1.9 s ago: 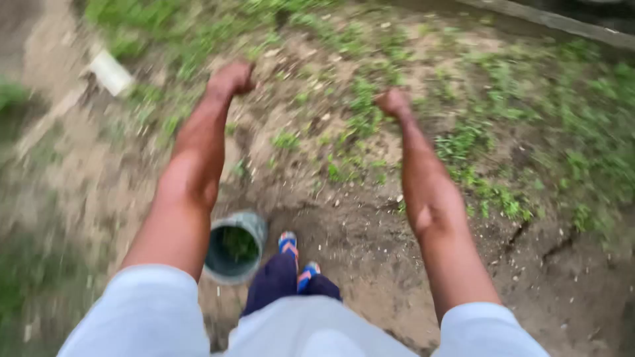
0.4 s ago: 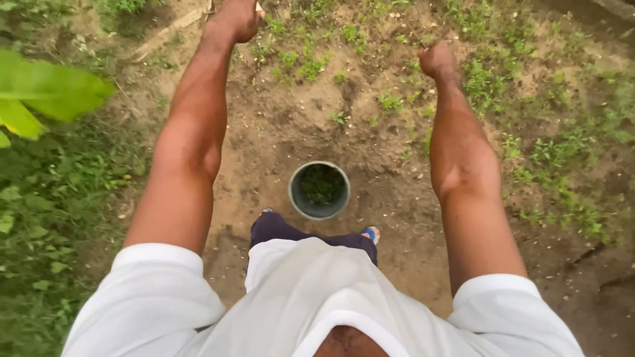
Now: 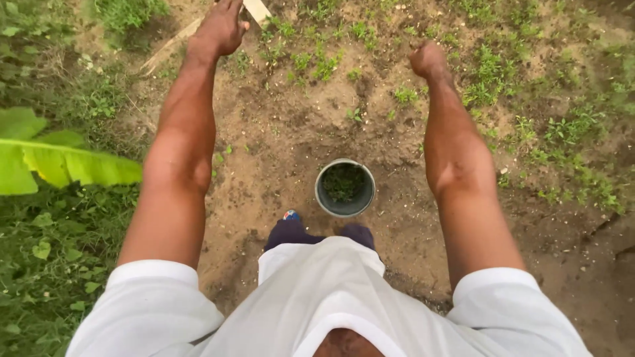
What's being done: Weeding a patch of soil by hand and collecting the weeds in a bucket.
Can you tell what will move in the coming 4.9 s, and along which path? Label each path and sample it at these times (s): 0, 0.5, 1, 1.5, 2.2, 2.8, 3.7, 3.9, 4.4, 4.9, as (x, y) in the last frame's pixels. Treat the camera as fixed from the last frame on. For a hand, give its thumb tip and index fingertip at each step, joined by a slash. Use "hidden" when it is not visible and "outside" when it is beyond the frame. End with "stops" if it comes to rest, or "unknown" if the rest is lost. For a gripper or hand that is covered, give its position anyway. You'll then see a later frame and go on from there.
left hand: (247, 24)/outside (245, 26)/(237, 10) (259, 34)/(250, 1) (270, 39)/(266, 7) (324, 36)/(333, 8) (351, 31)/(369, 6) (333, 93)/(351, 71) (324, 95)/(342, 74) (294, 62)/(301, 33) (256, 56)/(252, 26)
right hand: (413, 55)/(417, 49) (410, 47)/(413, 48) (394, 69)/(399, 67) (394, 81)/(395, 79) (398, 121)/(399, 125) (428, 183)/(426, 180) (351, 238)/(365, 252) (324, 240)/(324, 247) (347, 203)/(347, 209) (354, 140)/(358, 140)

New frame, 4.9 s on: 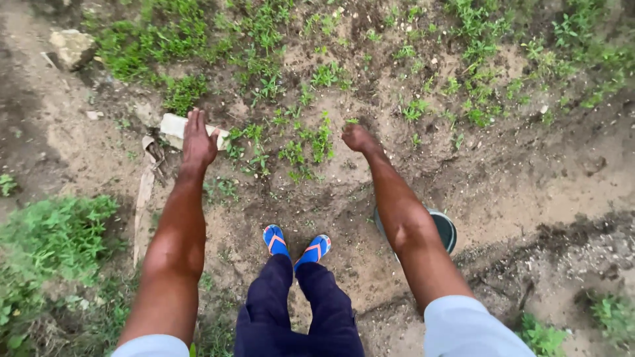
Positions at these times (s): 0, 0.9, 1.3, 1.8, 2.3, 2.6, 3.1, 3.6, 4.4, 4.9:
bunch of green weeds: hidden (264, 103) (264, 103) (264, 103) (264, 103) (272, 102) (271, 97) (273, 106) (278, 79) (280, 84)
left hand: (218, 128)/(200, 108) (239, 130)/(225, 114) (255, 131)/(241, 117) (262, 128)/(238, 109) (271, 134)/(243, 111) (272, 134)/(244, 111) (275, 138)/(246, 113) (275, 139)/(246, 115) (281, 144)/(245, 115) (283, 144)/(247, 117)
right hand: (341, 133)/(345, 129) (334, 128)/(339, 124) (326, 118)/(326, 115) (289, 113)/(285, 112) (277, 111)/(280, 101) (286, 112)/(285, 106) (289, 118)/(286, 111) (287, 127)/(285, 131) (300, 92)/(297, 96) (297, 97)/(294, 100)

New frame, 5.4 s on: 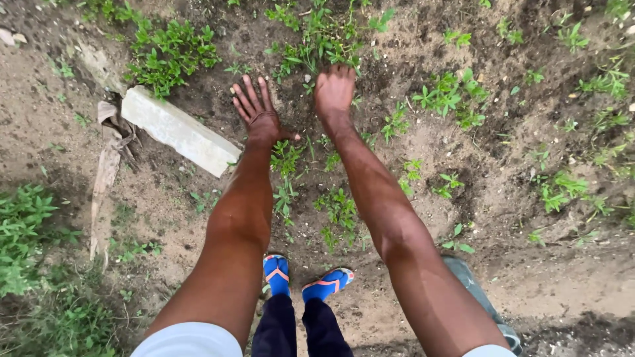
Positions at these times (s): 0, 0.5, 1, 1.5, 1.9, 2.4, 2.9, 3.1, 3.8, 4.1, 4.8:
bunch of green weeds: (315, 71) (313, 83) (302, 99) (308, 69) (306, 76) (304, 74) (305, 79) (300, 78) (283, 68) (273, 76) (282, 75)
left hand: (299, 138)/(254, 78) (300, 136)/(255, 77) (301, 138)/(255, 80) (300, 136)/(255, 78) (301, 135)/(255, 78) (302, 136)/(258, 78) (304, 137)/(259, 79) (305, 138)/(261, 80) (308, 137)/(263, 79) (311, 137)/(268, 81) (313, 141)/(270, 85)
right hand: (331, 83)/(330, 90) (329, 91)/(330, 89) (320, 98)/(318, 97) (312, 87)/(314, 80) (310, 92)/(318, 82) (317, 89)/(317, 83) (317, 94)/(318, 85) (312, 99)/(312, 97) (293, 82)/(297, 66) (298, 85)/(289, 64) (307, 82)/(302, 75)

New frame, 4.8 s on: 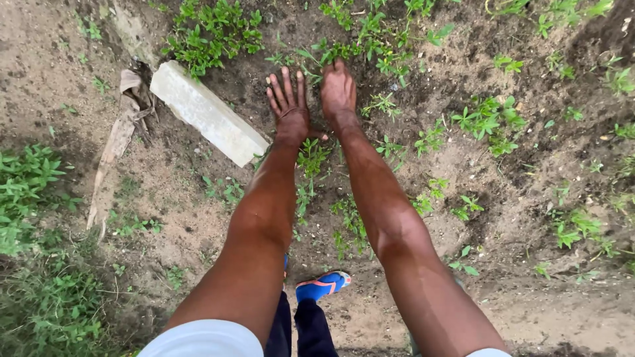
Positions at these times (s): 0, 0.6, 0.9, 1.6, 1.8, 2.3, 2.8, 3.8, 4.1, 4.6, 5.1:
bunch of green weeds: (316, 65) (321, 79) (335, 95) (286, 48) (282, 49) (289, 48) (291, 45) (330, 28) (296, 27) (285, 31) (288, 41)
left hand: (326, 138)/(295, 72) (328, 136)/(296, 70) (329, 134)/(297, 69) (331, 127)/(308, 70) (333, 119)/(308, 71) (334, 131)/(307, 68) (337, 130)/(309, 67) (334, 123)/(307, 60) (335, 123)/(311, 60) (336, 124)/(310, 63) (333, 126)/(310, 69)
right hand: (333, 77)/(329, 69) (336, 97)/(333, 85) (336, 97)/(330, 90) (303, 50)/(298, 37) (304, 53)/(298, 45) (313, 48)/(309, 36) (312, 43)/(309, 53) (320, 28)/(318, 19) (301, 27)/(300, 17) (307, 26)/(296, 26) (302, 58)/(298, 44)

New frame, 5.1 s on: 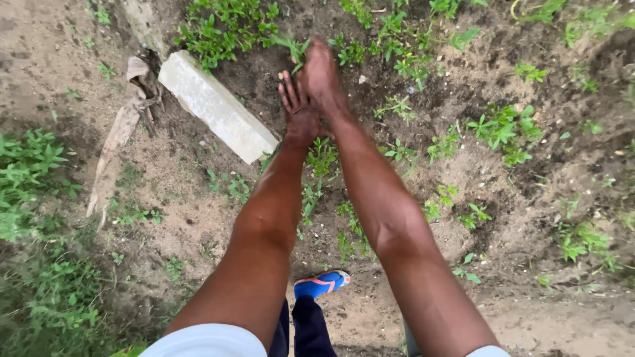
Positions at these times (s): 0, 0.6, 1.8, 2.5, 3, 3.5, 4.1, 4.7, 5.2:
bunch of green weeds: (295, 50) (340, 106) (437, 65) (434, 69) (451, 86) (442, 108) (453, 102) (520, 38) (516, 40)
left hand: (335, 135)/(315, 78) (326, 105)/(306, 66) (330, 124)/(305, 48) (329, 126)/(303, 52) (328, 124)/(302, 51) (322, 129)/(296, 56) (324, 128)/(299, 55) (326, 129)/(300, 56) (327, 133)/(300, 60)
right hand: (308, 67)/(304, 53) (328, 113)/(323, 104) (453, 68)/(456, 51) (447, 74)/(444, 57) (441, 94)/(440, 82) (420, 109)/(420, 101) (435, 99)/(435, 92) (521, 31)/(528, 31) (529, 40)/(521, 39)

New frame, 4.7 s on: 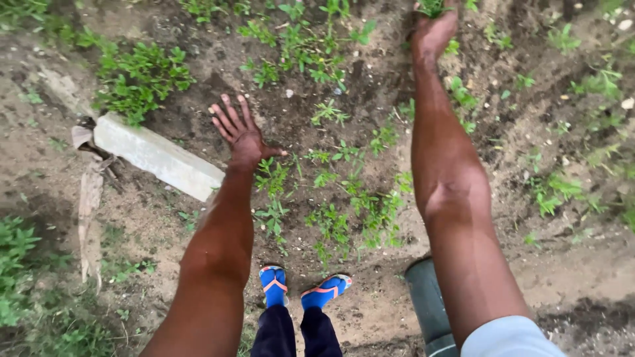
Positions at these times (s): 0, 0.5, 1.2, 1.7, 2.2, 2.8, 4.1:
bunch of green weeds: (431, 7) (431, 10) (401, 63) (378, 131) (343, 150) (339, 157) (369, 138)
right hand: (428, 1)/outside (442, 5)/(435, 7) (392, 77)/(387, 70) (371, 144)/(364, 131) (352, 146)/(347, 142) (357, 153)/(345, 144) (370, 142)/(364, 147)

